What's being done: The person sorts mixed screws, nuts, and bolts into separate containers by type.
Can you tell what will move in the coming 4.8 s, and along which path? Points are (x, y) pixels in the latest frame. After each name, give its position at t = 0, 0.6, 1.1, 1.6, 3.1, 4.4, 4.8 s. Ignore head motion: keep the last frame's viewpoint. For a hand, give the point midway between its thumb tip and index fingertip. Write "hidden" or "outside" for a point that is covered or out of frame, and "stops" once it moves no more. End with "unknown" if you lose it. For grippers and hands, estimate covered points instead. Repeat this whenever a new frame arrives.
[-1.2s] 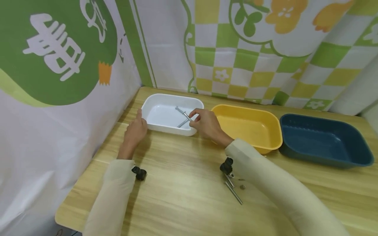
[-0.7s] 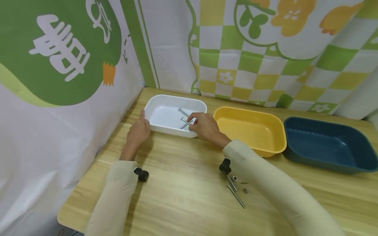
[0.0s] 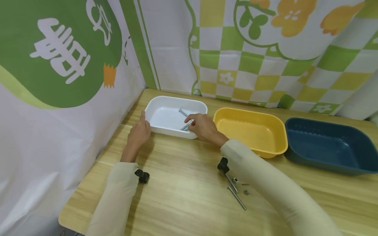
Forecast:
right hand: (191, 125) (194, 122) (201, 125) (209, 133) (234, 164) (234, 176) (235, 177)

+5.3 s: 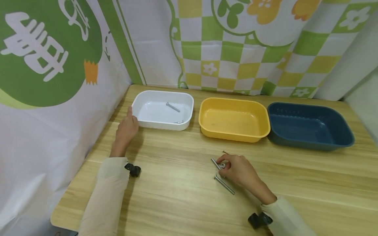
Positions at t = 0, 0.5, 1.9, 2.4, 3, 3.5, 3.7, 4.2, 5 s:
long silver bolt: (217, 165) (216, 165) (205, 150) (203, 145) (196, 130) (189, 123) (186, 121) (182, 119) (172, 115)
right hand: (221, 167) (220, 165) (209, 151) (206, 146) (200, 132) (193, 125) (190, 124) (185, 120) (175, 116)

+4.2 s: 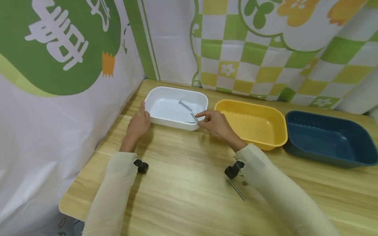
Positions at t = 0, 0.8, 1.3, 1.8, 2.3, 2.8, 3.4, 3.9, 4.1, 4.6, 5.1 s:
long silver bolt: (196, 119) (186, 114) (182, 115) (178, 117) (174, 119) stops
right hand: (199, 121) (189, 115) (187, 117) (187, 116) (190, 115) (196, 114) (213, 126) (230, 141) (236, 144) (242, 153) (247, 160)

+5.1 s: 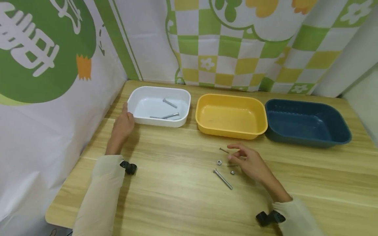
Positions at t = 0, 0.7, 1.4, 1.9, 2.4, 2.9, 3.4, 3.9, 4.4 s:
long silver bolt: (223, 179) (223, 179) (223, 179) (223, 179) (220, 177) (218, 171) (216, 156) (206, 141) (198, 126)
right hand: (230, 151) (227, 164) (225, 167) (220, 174) (221, 175) (221, 170) (216, 156) (208, 142) (199, 127)

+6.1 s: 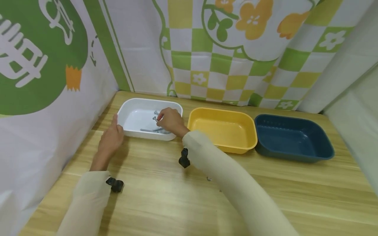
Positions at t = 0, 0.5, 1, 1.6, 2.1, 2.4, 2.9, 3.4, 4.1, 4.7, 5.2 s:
long silver bolt: (158, 121) (154, 128) (161, 126) stops
left hand: (120, 118) (120, 118) (119, 118) (118, 119) (136, 123) (158, 124) (184, 124) (191, 125) (194, 125) stops
right hand: (162, 123) (159, 125) (159, 121) (183, 128) (215, 133) (225, 140) (240, 148) (252, 157) (255, 167) (236, 167) (230, 171)

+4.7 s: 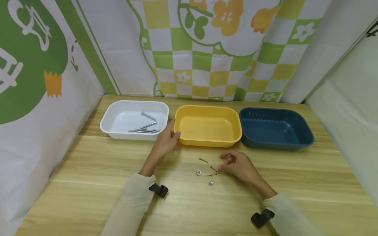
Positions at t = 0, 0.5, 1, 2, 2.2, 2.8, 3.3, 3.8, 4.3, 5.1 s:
small dark screw: (214, 170) (213, 169) (214, 167) (217, 148) (218, 139) (216, 132) hidden hidden hidden hidden
right hand: (222, 161) (217, 165) (216, 167) (218, 149) (220, 140) (219, 133) (219, 131) (222, 137) (231, 143) (225, 159)

